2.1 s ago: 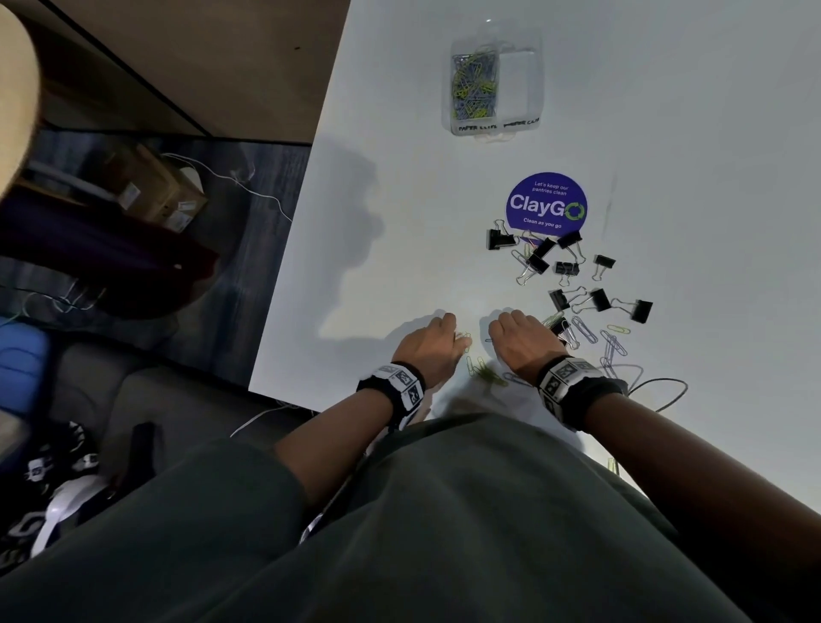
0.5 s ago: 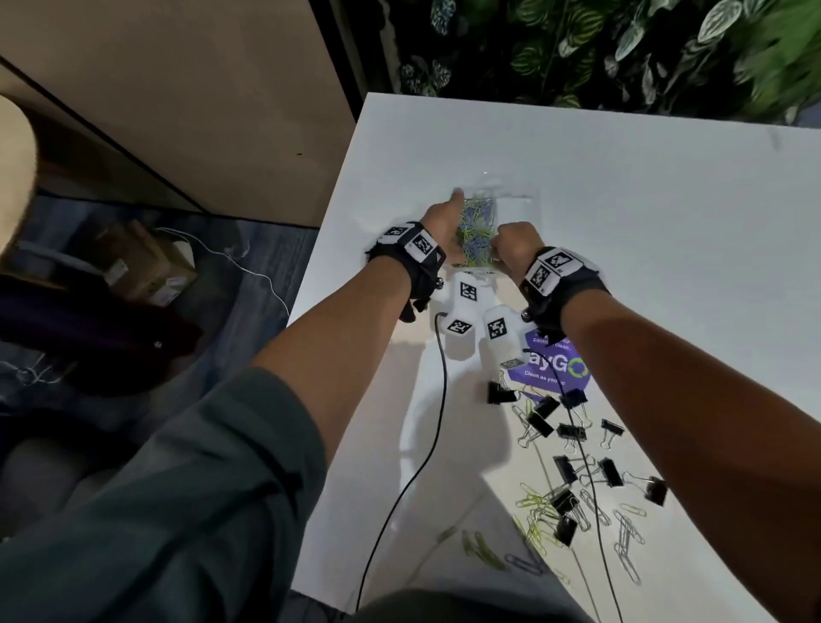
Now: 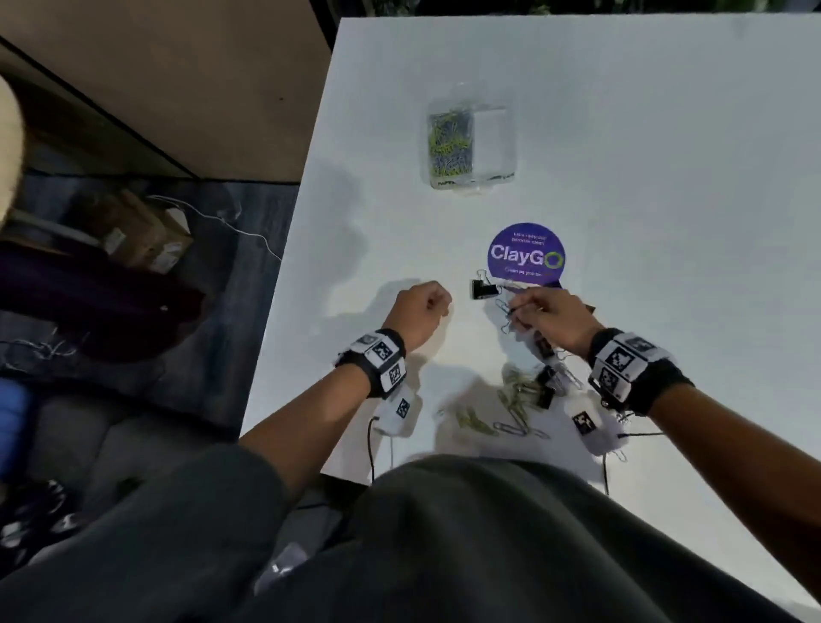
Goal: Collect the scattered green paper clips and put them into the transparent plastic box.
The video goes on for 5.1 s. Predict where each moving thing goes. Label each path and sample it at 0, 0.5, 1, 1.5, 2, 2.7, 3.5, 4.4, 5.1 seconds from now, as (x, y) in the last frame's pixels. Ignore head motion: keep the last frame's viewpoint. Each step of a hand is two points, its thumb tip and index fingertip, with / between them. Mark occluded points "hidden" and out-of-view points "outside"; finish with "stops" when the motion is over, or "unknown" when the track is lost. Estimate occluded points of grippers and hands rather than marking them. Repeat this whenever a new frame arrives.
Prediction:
bunch of silver paper clips: (652, 480) (652, 480) (652, 480) (652, 480) (652, 480) (652, 480) (652, 480) (659, 480) (686, 459)
left hand: (444, 301)/(449, 310) (441, 420)/(447, 405) (438, 421)/(460, 408) (467, 428)/(474, 407) (464, 423)/(461, 415) (429, 430)/(422, 430) (385, 446)/(397, 448) (497, 441)/(476, 416) (477, 416)/(480, 407)
right hand: (525, 312)/(515, 312) (536, 439)/(534, 420) (553, 458)/(534, 440) (565, 470)/(548, 452) (528, 455)/(522, 436) (537, 474)/(520, 443) (507, 458)/(507, 449) (652, 494)/(669, 500) (688, 492)/(692, 482)

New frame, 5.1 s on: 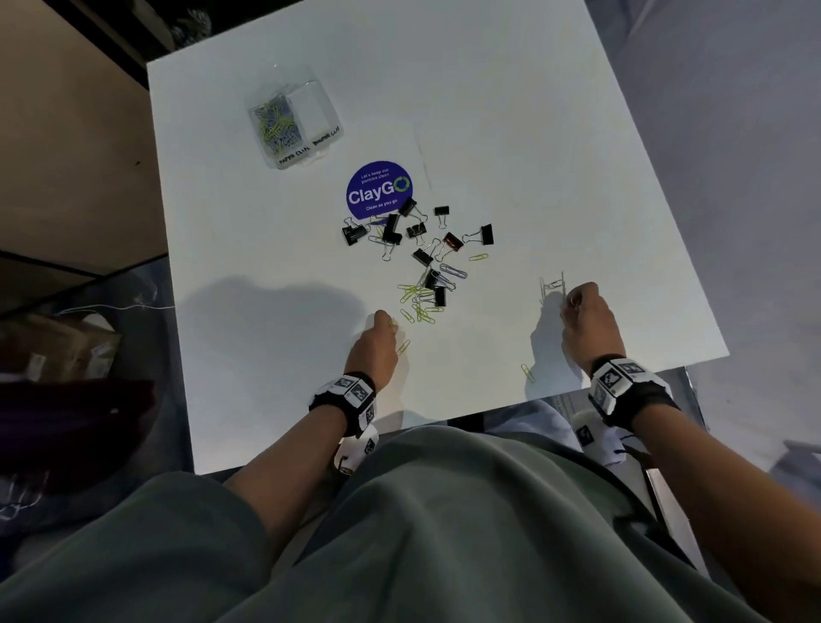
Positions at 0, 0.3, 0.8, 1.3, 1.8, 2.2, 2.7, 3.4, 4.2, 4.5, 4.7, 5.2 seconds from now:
green paper clip: (527, 372) (527, 372) (527, 372) (527, 372) (499, 353) (475, 338) (317, 158) hidden hidden hidden hidden hidden
left hand: (388, 337)/(388, 329) (387, 327)/(400, 331) (395, 325)/(387, 356) (411, 349)/(403, 350) (398, 345)/(390, 347) (369, 331)/(372, 335) (253, 193)/(258, 191) (207, 55)/(239, 88) (369, 263)/(378, 264) (403, 297)/(400, 287) (408, 303)/(402, 285) (394, 293)/(402, 286)
right hand: (573, 313)/(572, 303) (573, 313)/(555, 296) (563, 301)/(574, 316) (554, 349)/(544, 347) (532, 379)/(533, 373) (491, 337)/(492, 342) (325, 162)/(320, 164) (275, 80)/(262, 76) (465, 264)/(458, 268) (488, 263)/(482, 252) (481, 266)/(475, 261) (469, 269)/(443, 261)

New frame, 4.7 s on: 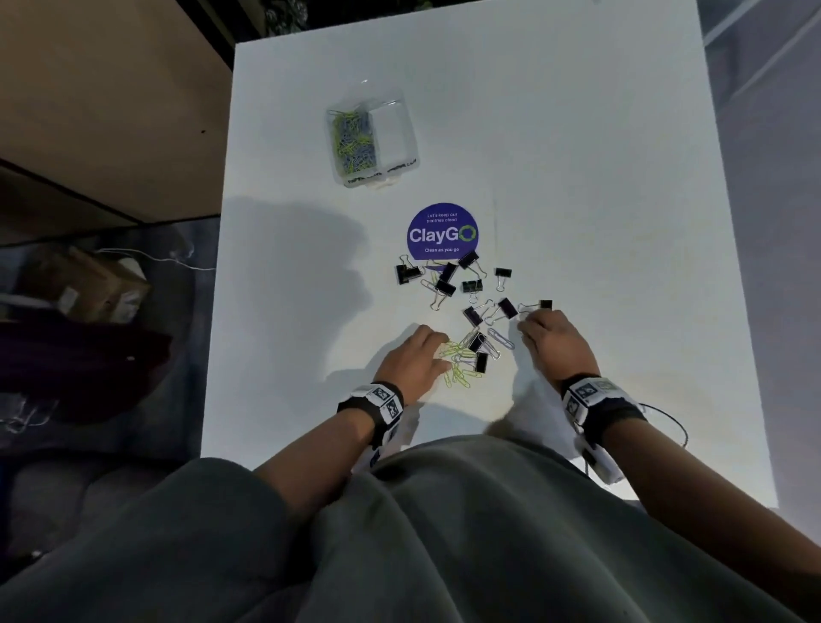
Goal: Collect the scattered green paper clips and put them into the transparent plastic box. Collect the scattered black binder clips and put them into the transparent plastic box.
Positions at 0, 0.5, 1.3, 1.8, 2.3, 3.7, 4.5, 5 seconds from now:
bunch of green paper clips: (455, 361) (457, 363) (422, 337) (411, 336) (411, 320) (343, 141) hidden hidden
left hand: (447, 363)/(445, 340) (435, 347)/(444, 341) (405, 342)/(412, 340) (400, 337)/(408, 337) (399, 321)/(404, 322) (333, 146)/(345, 145) (267, 262)/(272, 251) (277, 264)/(280, 261)
right hand: (531, 342)/(526, 336) (519, 346)/(493, 330) (480, 342)/(470, 333) (483, 333)/(468, 324) (441, 374)/(464, 343) (352, 133)/(357, 145) (455, 244)/(440, 245) (456, 257)/(442, 257)

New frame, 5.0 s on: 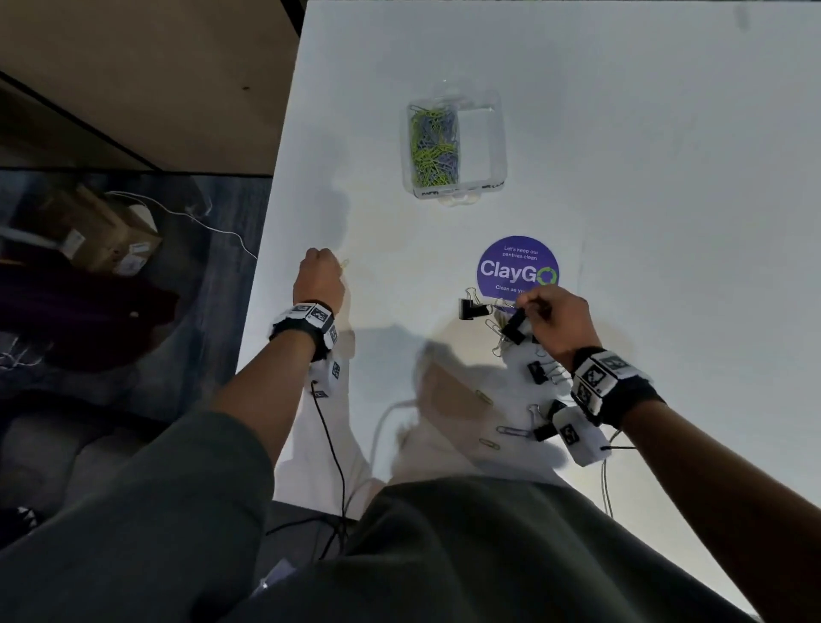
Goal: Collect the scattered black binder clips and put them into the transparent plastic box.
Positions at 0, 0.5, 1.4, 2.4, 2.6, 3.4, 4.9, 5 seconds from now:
black binder clip: hidden hidden (583, 369) (617, 375) stops
black binder clip: (555, 411) (555, 411) (555, 411) (555, 411) (564, 410) (570, 402) stops
left hand: (327, 273)/(330, 269) (465, 340)/(484, 336) (483, 337)/(491, 328) (488, 355)/(475, 348) (484, 359)/(476, 354) (488, 403)/(483, 386) (486, 448)/(486, 442) (488, 447)/(483, 442)
right hand: (536, 308)/(520, 305) (539, 341)/(542, 343) (602, 372)/(594, 361) (590, 423)/(594, 416) (607, 423)/(601, 408) (612, 424)/(587, 394) (628, 412)/(609, 402) (617, 403)/(602, 399)

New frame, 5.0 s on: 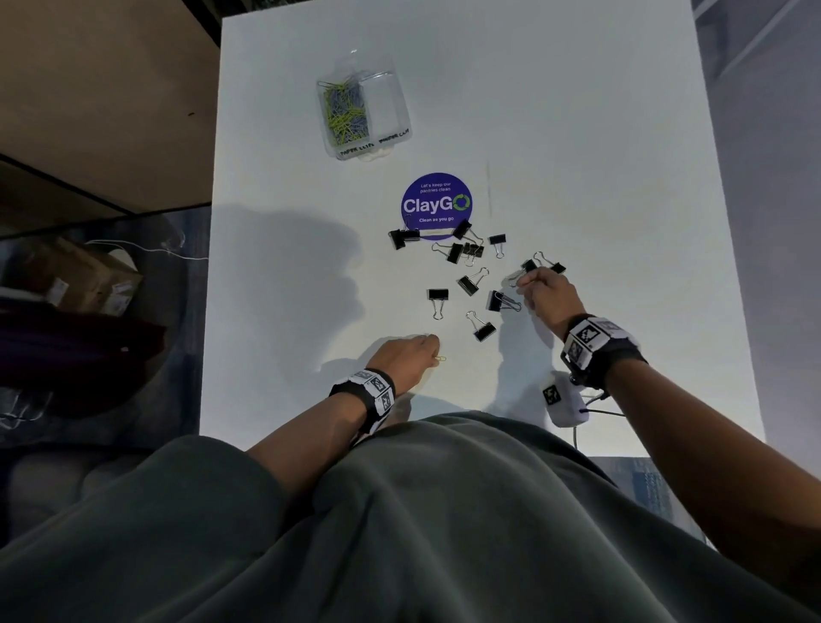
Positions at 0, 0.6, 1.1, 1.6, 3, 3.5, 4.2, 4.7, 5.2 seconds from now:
black binder clip: (396, 240) (396, 240) (396, 240) (396, 240) (399, 242) (394, 241) (360, 210) hidden hidden
black binder clip: (412, 235) (412, 235) (412, 235) (412, 235) (412, 235) (412, 235) (381, 197) (389, 204) (385, 139)
black binder clip: (462, 229) (462, 229) (462, 229) (462, 229) (462, 228) (485, 212) hidden hidden hidden
black binder clip: (473, 249) (473, 249) (473, 249) (473, 249) (473, 249) (473, 249) (473, 249) (448, 230) (420, 209)
left hand: (434, 358)/(429, 355) (433, 358)/(429, 343) (420, 374)/(427, 352) (346, 164)/(355, 150) (403, 254)/(390, 230) (398, 244)/(392, 232) (369, 187)/(366, 215) (376, 212)/(380, 199) (382, 131)/(375, 133)
right hand: (531, 287)/(518, 287) (514, 298)/(521, 306) (495, 279)/(498, 289) (396, 141)/(401, 152) (476, 227)/(457, 212) (488, 216)/(480, 212) (450, 250)/(461, 238) (413, 307)/(398, 280) (420, 222)/(417, 221)

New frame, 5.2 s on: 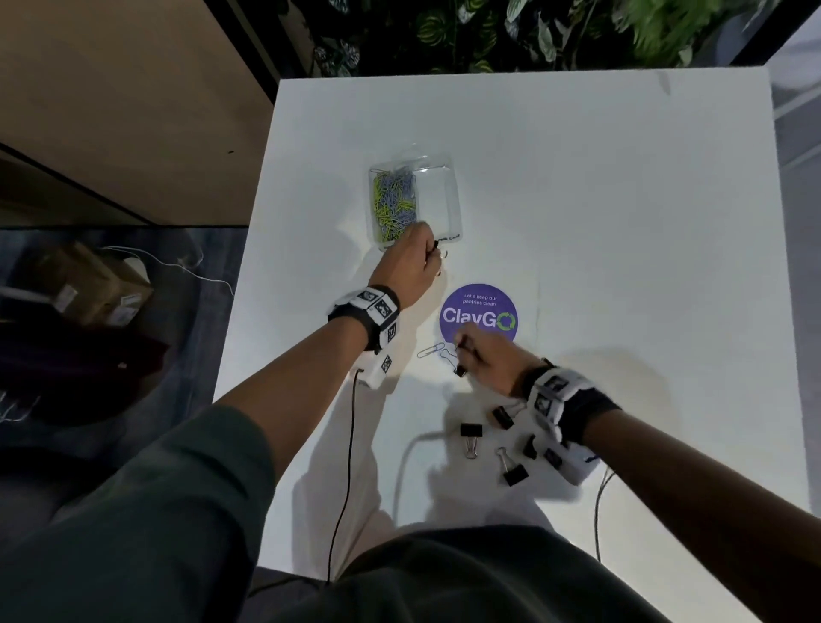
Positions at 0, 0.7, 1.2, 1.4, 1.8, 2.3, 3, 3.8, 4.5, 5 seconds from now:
black binder clip: (434, 247) (440, 173) stops
black binder clip: (471, 430) (471, 430) (471, 430) (471, 430) (471, 430) (465, 408) (457, 374) hidden hidden hidden
black binder clip: (466, 343) (448, 189) hidden hidden hidden hidden hidden hidden hidden hidden
black binder clip: (503, 417) (503, 417) (503, 417) (503, 417) (503, 417) (502, 416) (502, 331) hidden hidden hidden
left hand: (434, 248)/(427, 250) (424, 175)/(419, 154) (437, 280)/(446, 276) (463, 369)/(464, 353) (457, 387)/(467, 375) (486, 427)/(479, 408) (469, 378)/(457, 381) (432, 187)/(435, 204) (537, 456)/(531, 431) (498, 462)/(497, 442)
right hand: (462, 353)/(459, 350) (437, 199)/(451, 189) (512, 280)/(503, 278) (535, 364)/(537, 350) (552, 393)/(542, 380) (514, 422)/(500, 404) (496, 348)/(501, 326) (453, 204)/(463, 190) (594, 422)/(578, 394) (605, 430)/(610, 419)

